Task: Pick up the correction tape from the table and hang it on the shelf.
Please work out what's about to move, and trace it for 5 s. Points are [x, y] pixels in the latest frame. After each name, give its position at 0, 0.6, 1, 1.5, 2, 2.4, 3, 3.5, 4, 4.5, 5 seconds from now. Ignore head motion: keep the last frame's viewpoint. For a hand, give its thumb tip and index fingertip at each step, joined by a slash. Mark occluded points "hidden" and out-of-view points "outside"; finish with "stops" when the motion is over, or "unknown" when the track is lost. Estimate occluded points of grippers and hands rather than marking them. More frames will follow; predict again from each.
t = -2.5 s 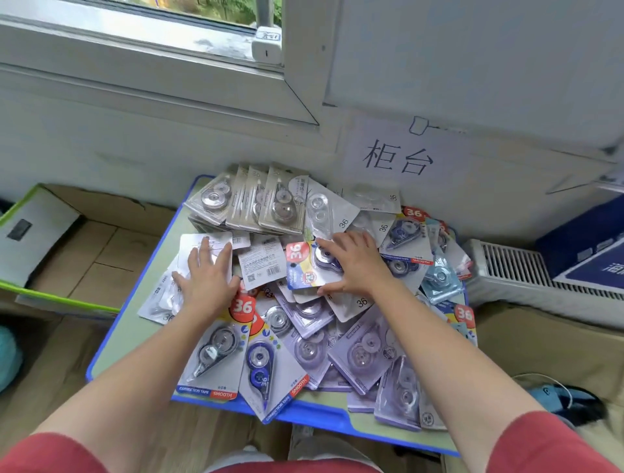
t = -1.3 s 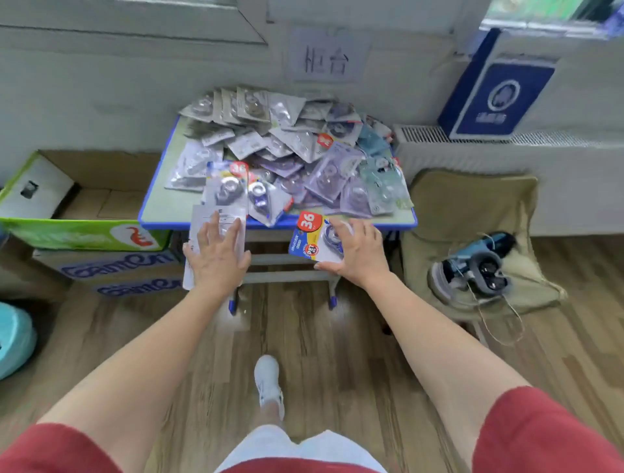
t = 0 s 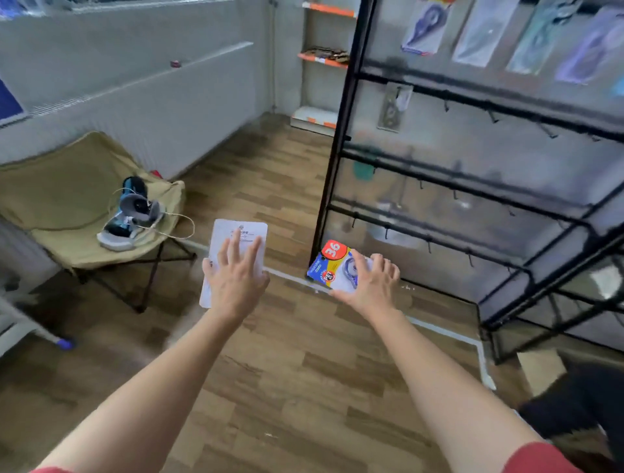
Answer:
white correction tape pack: [234, 263] [373, 163] [411, 106] [459, 60] [484, 24] [480, 30] [485, 28] stops
blue correction tape in colorful 36 pack: [341, 270] [449, 182] [476, 137] [491, 104] [487, 95] [486, 97] [491, 95] [473, 50] [443, 31] [438, 20] [439, 18]
left hand: [262, 271]/[256, 236] [397, 169]/[399, 139] [434, 112]/[438, 82] [482, 67]/[489, 36] [507, 35]/outside [503, 40]/[511, 5] [491, 48]/[497, 16] [468, 50]/[462, 37] [426, 37]/[426, 27] [420, 11]/outside [396, 12]/outside
right hand: [328, 289]/[354, 248] [431, 198]/[462, 169] [458, 151]/[494, 126] [475, 122]/[505, 95] [470, 119]/[502, 88] [470, 118]/[501, 91] [474, 116]/[504, 93] [456, 77]/[488, 42] [430, 64]/[466, 20] [449, 40]/[460, 30] [442, 38]/[444, 32]

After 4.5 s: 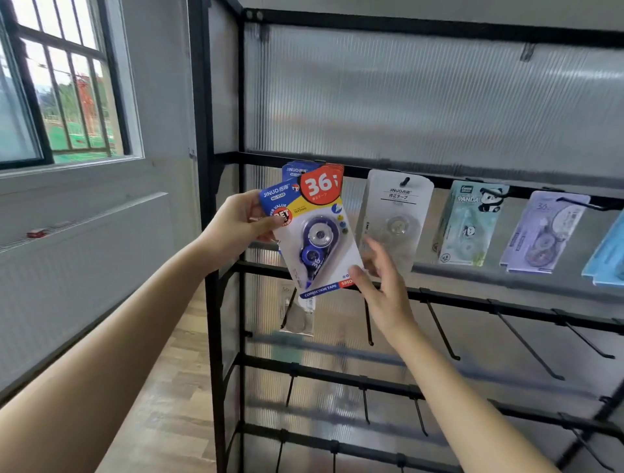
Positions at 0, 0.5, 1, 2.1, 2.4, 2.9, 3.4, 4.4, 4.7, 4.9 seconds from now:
blue correction tape in colorful 36 pack: [315, 231] [317, 228] [303, 226] [307, 218] stops
left hand: [283, 218]/[285, 202] [243, 220]/[231, 184] [238, 245]/[224, 201] [247, 314]/[237, 268] [225, 448]/[214, 387] outside unknown
right hand: [341, 264]/[357, 237] [330, 253]/[330, 249] [314, 251]/[315, 255] [312, 315]/[342, 284] [291, 443]/[315, 383] outside unknown

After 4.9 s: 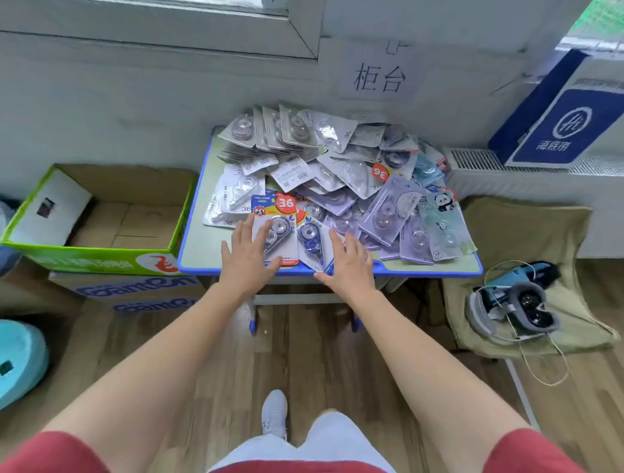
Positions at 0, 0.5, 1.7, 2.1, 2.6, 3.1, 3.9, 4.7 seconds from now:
gray correction tape in colorful 36 pack: [275, 228] [273, 229] [267, 253] [344, 364] outside outside hidden hidden
blue correction tape in colorful 36 pack: [314, 241] [313, 240] [337, 255] [442, 395] outside hidden hidden hidden
left hand: [279, 254]/[267, 216] [299, 252]/[291, 219] [294, 286]/[287, 249] [368, 407]/[363, 358] outside outside unknown
right hand: [314, 270]/[334, 227] [308, 271]/[315, 222] [328, 282]/[356, 241] [414, 415]/[461, 373] outside unknown

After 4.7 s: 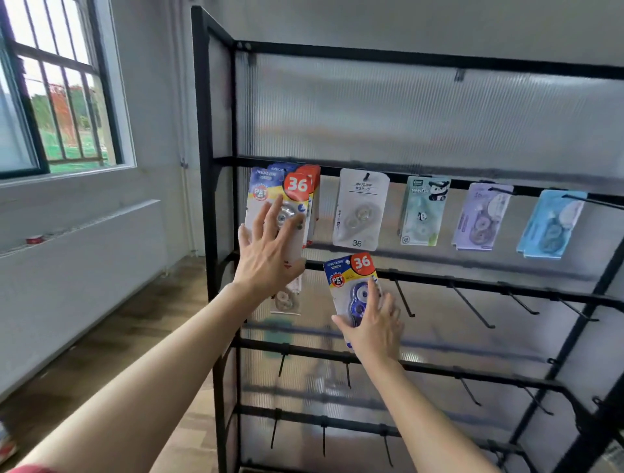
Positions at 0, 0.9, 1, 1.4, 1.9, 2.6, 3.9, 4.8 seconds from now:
gray correction tape in colorful 36 pack: [278, 215] [288, 202] [288, 201] [270, 208] [270, 208] hidden hidden hidden
blue correction tape in colorful 36 pack: [355, 295] [350, 285] [350, 283] [324, 242] [279, 203] [268, 200] [303, 288] hidden
left hand: [303, 259]/[296, 215] [303, 246]/[302, 205] [301, 246]/[303, 204] [267, 251]/[252, 204] [235, 258]/[219, 215] [233, 262]/[221, 220] outside unknown
right hand: [333, 314]/[374, 279] [328, 310]/[368, 279] [329, 307]/[369, 276] [305, 271]/[351, 234] [275, 229]/[316, 188] [277, 244]/[296, 202] outside unknown

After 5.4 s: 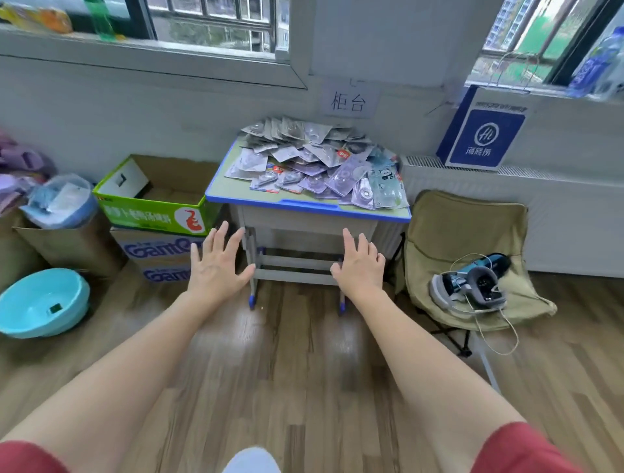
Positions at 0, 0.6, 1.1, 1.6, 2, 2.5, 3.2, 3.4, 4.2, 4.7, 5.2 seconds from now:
beige correction tape pack: [293, 129] [293, 129] [293, 129] [294, 133] [292, 131] [288, 124] [279, 172] [283, 215] [446, 468] hidden hidden
white correction tape pack: [316, 133] [316, 133] [316, 133] [315, 135] [317, 129] [327, 125] [342, 182] [348, 219] outside hidden hidden
left hand: [250, 262]/[239, 225] [273, 153]/[265, 130] [293, 135]/[285, 115] [305, 139]/[298, 127] [302, 138]/[297, 126] [298, 135]/[294, 121] [293, 192]/[290, 171] [298, 235]/[295, 214] outside/[464, 462] unknown
right hand: [336, 261]/[349, 227] [329, 157]/[341, 135] [321, 139]/[328, 120] [309, 147]/[311, 126] [315, 139]/[317, 118] [320, 137]/[333, 118] [330, 199]/[354, 176] [336, 240]/[361, 213] outside unknown

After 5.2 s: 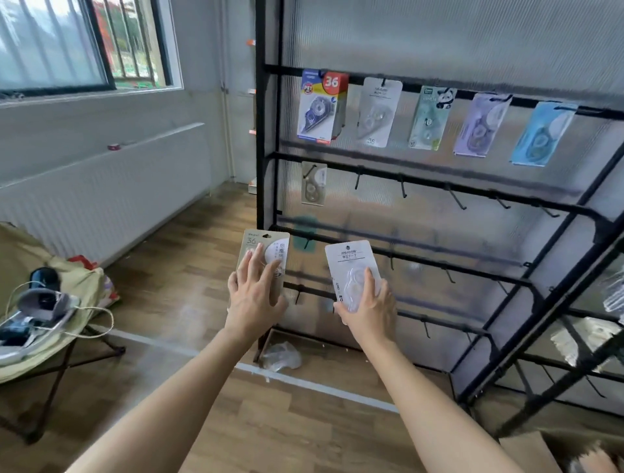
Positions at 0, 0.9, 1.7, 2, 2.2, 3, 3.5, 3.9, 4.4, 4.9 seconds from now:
beige correction tape pack: [262, 265] [302, 189] [309, 182] [310, 184] [313, 178] stops
white correction tape pack: [354, 276] [353, 188] [352, 187] [352, 187] [351, 187] [370, 153] [384, 112] [383, 113] [376, 120] [376, 120]
left hand: [283, 293]/[278, 259] [313, 212]/[310, 189] [315, 207]/[319, 182] [318, 198]/[324, 176] [316, 202]/[323, 181] [318, 179]/[311, 140] [337, 150]/[332, 112] [336, 148]/[329, 111] [331, 160]/[326, 126] [309, 228]/[303, 193]
right hand: [335, 301]/[369, 267] [337, 204]/[364, 181] [336, 203]/[362, 177] [335, 202]/[363, 177] [336, 201]/[362, 177] [349, 169]/[381, 145] [365, 128]/[398, 100] [362, 131]/[394, 104] [358, 160]/[378, 132] [339, 229]/[351, 202]

